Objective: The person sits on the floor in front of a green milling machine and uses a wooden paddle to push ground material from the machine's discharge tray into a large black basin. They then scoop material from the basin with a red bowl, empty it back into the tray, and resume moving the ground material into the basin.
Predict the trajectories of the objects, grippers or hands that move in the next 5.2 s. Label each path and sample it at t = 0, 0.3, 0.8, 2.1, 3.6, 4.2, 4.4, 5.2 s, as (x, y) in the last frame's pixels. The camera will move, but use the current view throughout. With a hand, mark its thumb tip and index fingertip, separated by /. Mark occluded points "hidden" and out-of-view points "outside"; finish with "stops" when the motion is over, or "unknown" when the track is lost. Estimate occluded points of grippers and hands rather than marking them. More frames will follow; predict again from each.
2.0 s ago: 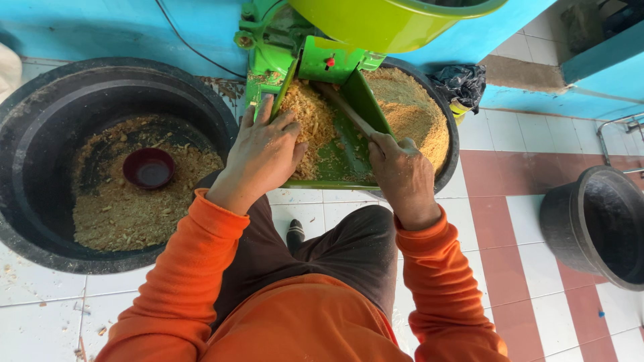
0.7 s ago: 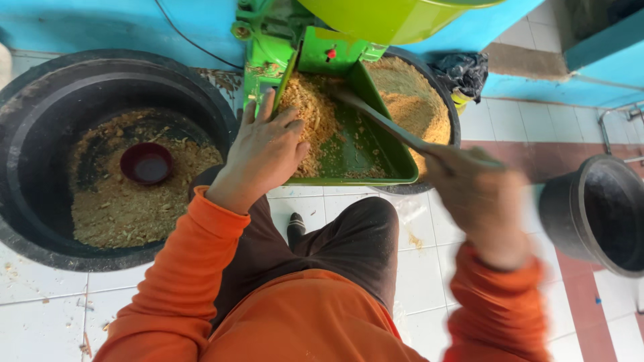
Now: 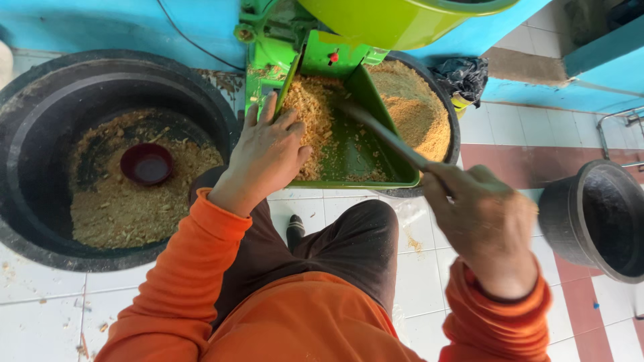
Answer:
wooden paddle: (402, 149) (362, 116) (366, 120) (400, 146) (407, 151) (378, 156) (370, 149) (388, 136)
left hand: (308, 150)/(299, 128) (306, 149)/(297, 127) (305, 150)/(296, 126) (295, 129)/(285, 123) (290, 121)/(286, 123) (287, 117)/(286, 121) (275, 143)/(273, 148) (306, 143)/(295, 134)
right hand: (425, 175)/(431, 167) (367, 128)/(371, 130) (370, 134)/(375, 130) (422, 170)/(424, 163) (439, 183)/(440, 171) (398, 178)/(402, 165) (389, 173)/(392, 162) (397, 151)/(403, 153)

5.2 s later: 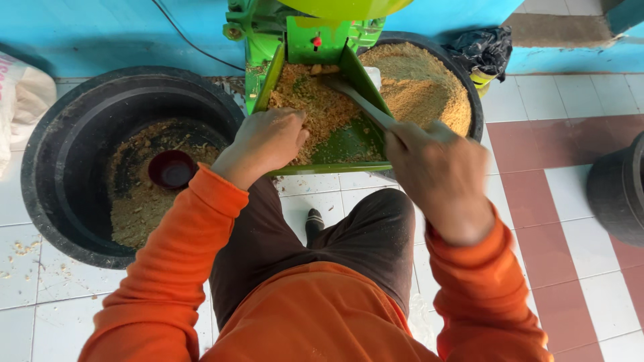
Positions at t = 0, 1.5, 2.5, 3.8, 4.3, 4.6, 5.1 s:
wooden paddle: (378, 116) (368, 116) (357, 103) (500, 137) (507, 151) (507, 146) (482, 142)
left hand: (305, 133)/(295, 126) (314, 139)/(297, 146) (314, 140)/(297, 146) (384, 166)/(386, 159) (379, 135)/(356, 151) (375, 140)/(371, 144) (322, 136)/(291, 156)
right hand: (388, 131)/(396, 132) (383, 137)/(389, 134) (362, 118)/(371, 123) (561, 172)/(557, 158) (586, 258)/(572, 236) (587, 242)/(571, 219) (567, 151)/(543, 127)

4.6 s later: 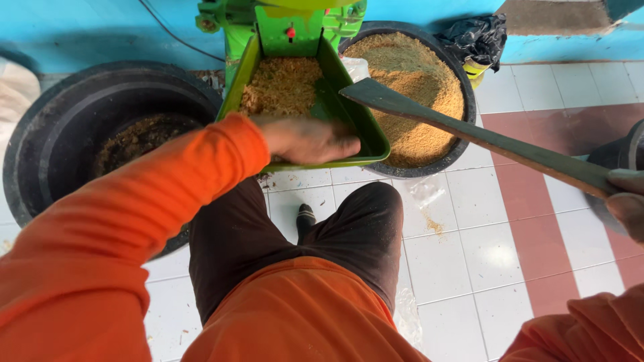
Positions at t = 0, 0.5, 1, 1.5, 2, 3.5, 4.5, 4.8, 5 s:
wooden paddle: (488, 140) (461, 136) (455, 139) (300, 21) (172, 55) (156, 43) (181, 51) (189, 51) (188, 48)
left hand: (357, 134)/(356, 138) (299, 132)/(270, 152) (313, 146)/(298, 114) (321, 31)/(315, 23) (201, 56)/(204, 60) (182, 42)/(189, 48) (206, 54)/(208, 58) (217, 53)/(217, 59) (211, 54)/(212, 55)
right hand: (565, 239)/(551, 214) (543, 145)/(523, 120) (547, 189)/(520, 156) (466, 79)/outside (344, 130)/(332, 160) (303, 136)/(281, 139) (312, 165)/(302, 156) (300, 154)/(295, 150) (292, 115)/(290, 112)

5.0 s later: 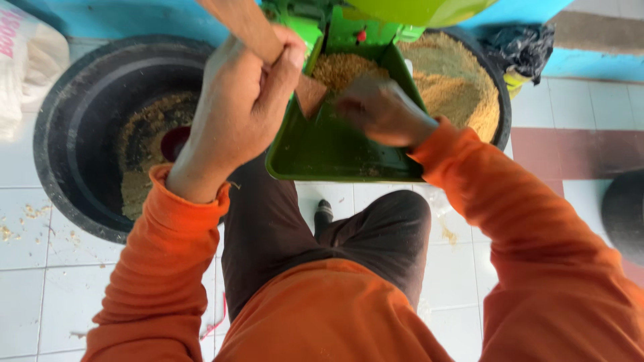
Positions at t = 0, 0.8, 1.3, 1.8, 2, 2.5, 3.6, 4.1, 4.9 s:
wooden paddle: (270, 48) (360, 36) (481, 86) (494, 125) (474, 105) (435, 114) (432, 128) (415, 129) (451, 158)
left hand: (293, 57)/(291, 58) (369, 82)/(360, 74) (339, 93)/(336, 83) (325, 118)/(338, 91) (333, 128)/(339, 107) (338, 135)/(338, 117) (342, 140)/(341, 125) (337, 140)/(336, 127) (339, 140)/(339, 123)
right hand: (340, 117)/(338, 113) (423, 84)/(435, 17) (525, 87)/(559, 74) (539, 145)/(568, 139) (529, 117)/(549, 108) (454, 109)/(489, 115) (455, 148)/(475, 154) (428, 149)/(445, 156) (492, 184)/(513, 191)

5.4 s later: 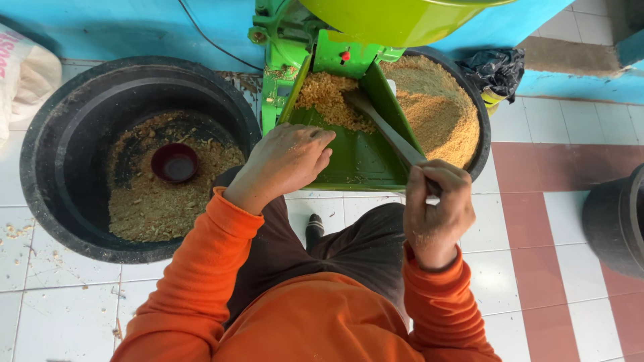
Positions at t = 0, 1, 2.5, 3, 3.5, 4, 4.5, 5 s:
wooden paddle: (394, 139) (415, 151) (374, 116) (417, 143) (390, 136) (374, 116) (412, 150) (394, 129)
left hand: (327, 152)/(326, 139) (330, 154)/(324, 147) (326, 154)/(322, 145) (328, 154)/(321, 148) stops
right hand: (412, 164)/(424, 166) (450, 186)/(460, 183) (383, 145)/(389, 139) (454, 177)/(462, 172) (415, 178)/(421, 172) (384, 146)/(388, 141) (453, 182)/(460, 178) (422, 164)/(428, 158)

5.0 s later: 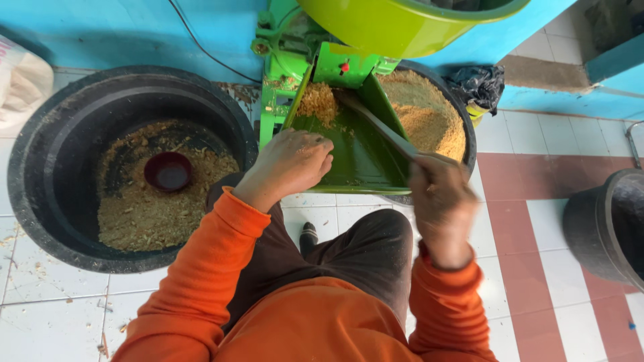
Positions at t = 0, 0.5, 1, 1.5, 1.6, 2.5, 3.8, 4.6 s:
wooden paddle: (390, 135) (391, 134) (378, 126) (408, 147) (401, 156) (373, 133) (410, 146) (386, 135)
left hand: (327, 159)/(318, 158) (326, 159)/(317, 157) (325, 159)/(316, 157) (327, 159)/(318, 156) (327, 159)/(318, 156) (326, 154)/(312, 157) (321, 155)/(321, 143) (330, 169)/(323, 160)
right hand: (417, 168)/(423, 162) (417, 158)/(424, 157) (396, 149)/(398, 143) (439, 173)/(452, 172) (438, 179)/(456, 180) (384, 155)/(392, 154) (435, 182)/(450, 185) (398, 160)/(406, 158)

